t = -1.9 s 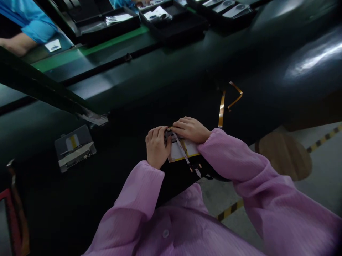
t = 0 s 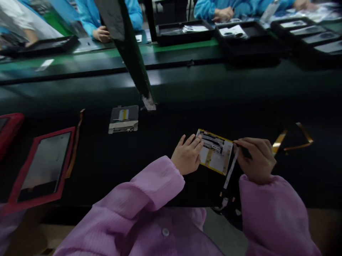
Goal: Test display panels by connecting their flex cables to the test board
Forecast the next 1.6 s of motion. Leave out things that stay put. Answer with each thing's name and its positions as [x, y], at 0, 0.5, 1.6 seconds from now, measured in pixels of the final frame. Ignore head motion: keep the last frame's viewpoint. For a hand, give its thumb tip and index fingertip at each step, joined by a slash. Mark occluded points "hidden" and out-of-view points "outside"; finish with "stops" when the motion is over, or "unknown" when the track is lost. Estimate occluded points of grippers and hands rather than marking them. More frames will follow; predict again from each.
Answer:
yellow-edged display panel: [214, 151] [207, 153] [210, 152]
white ribbon cable with small test board: [231, 169] [231, 168] [233, 176]
left hand: [201, 154]/[204, 142] [199, 164]/[200, 145] [197, 158]/[195, 154]
right hand: [236, 144]/[234, 143] [232, 142]/[233, 142] [229, 154]/[231, 154]

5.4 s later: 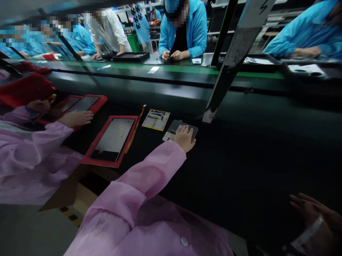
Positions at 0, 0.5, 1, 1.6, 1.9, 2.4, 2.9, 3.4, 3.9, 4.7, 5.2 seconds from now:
gray display panel with yellow tape strip: [180, 133] [185, 143] [186, 143] [200, 152] [198, 152] [197, 153] [199, 151] [189, 146] [200, 153] [216, 177] [244, 200]
white ribbon cable with small test board: hidden hidden [308, 232] [308, 232] [309, 233] [309, 232] [309, 234] [308, 234] [307, 235] [306, 235] [294, 227]
left hand: [196, 140]/[192, 129] [170, 133]/[162, 124] [190, 156]/[176, 133] [195, 168]/[187, 139] [188, 169]/[186, 158] [191, 172]/[186, 156] [189, 169]/[184, 140] [180, 145]/[171, 133] [191, 158]/[194, 138] [202, 178]/[199, 156] [224, 196]/[219, 170]

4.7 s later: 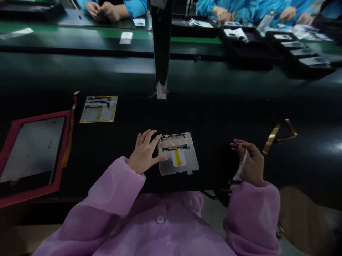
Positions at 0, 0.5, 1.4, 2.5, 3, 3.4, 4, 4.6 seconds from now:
gray display panel with yellow tape strip: [177, 153] [198, 165] [201, 163] [211, 148] [210, 146] [209, 147] [212, 155] [211, 155]
white ribbon cable with small test board: [240, 167] [234, 167] [214, 158] [287, 213] [308, 215] [248, 158] [220, 152] [218, 153]
left hand: [167, 157]/[162, 136] [188, 165]/[181, 143] [194, 162]/[191, 144] [203, 148]/[198, 131] [206, 161]/[205, 147] [208, 160]/[208, 148] [210, 164]/[210, 148] [211, 163]/[210, 149]
right hand: [236, 144]/[236, 145] [224, 146]/[223, 147] [202, 142]/[200, 143] [284, 204]/[284, 198] [310, 213]/[312, 204] [242, 142]/[236, 140] [210, 135]/[208, 137] [209, 136]/[207, 138]

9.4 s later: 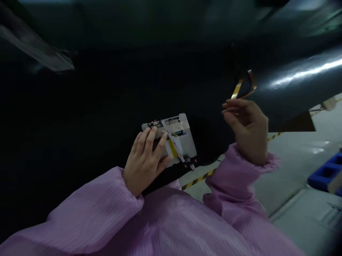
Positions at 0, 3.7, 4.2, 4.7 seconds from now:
long orange flex cable: [237, 88] [55, 246] [89, 222] [171, 109]
left hand: [170, 156]/[165, 134] outside outside [39, 246]/[74, 191]

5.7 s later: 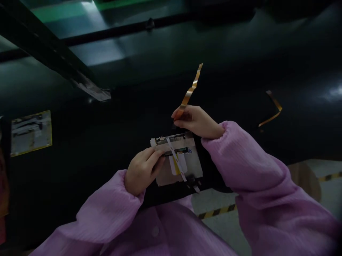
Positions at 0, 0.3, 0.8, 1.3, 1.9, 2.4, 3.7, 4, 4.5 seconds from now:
long orange flex cable: [190, 92] [181, 94] [168, 98] [169, 91] [171, 93] [170, 93] [167, 96] stops
left hand: [162, 157]/[165, 152] [165, 157]/[169, 145] stops
right hand: [175, 124]/[172, 119] [173, 129]/[171, 128] [177, 133]/[174, 136] [172, 126]/[171, 124] [171, 131]/[169, 128] [171, 129]/[168, 131] [172, 129]/[169, 133] [172, 129]/[169, 133] [172, 131]/[167, 132]

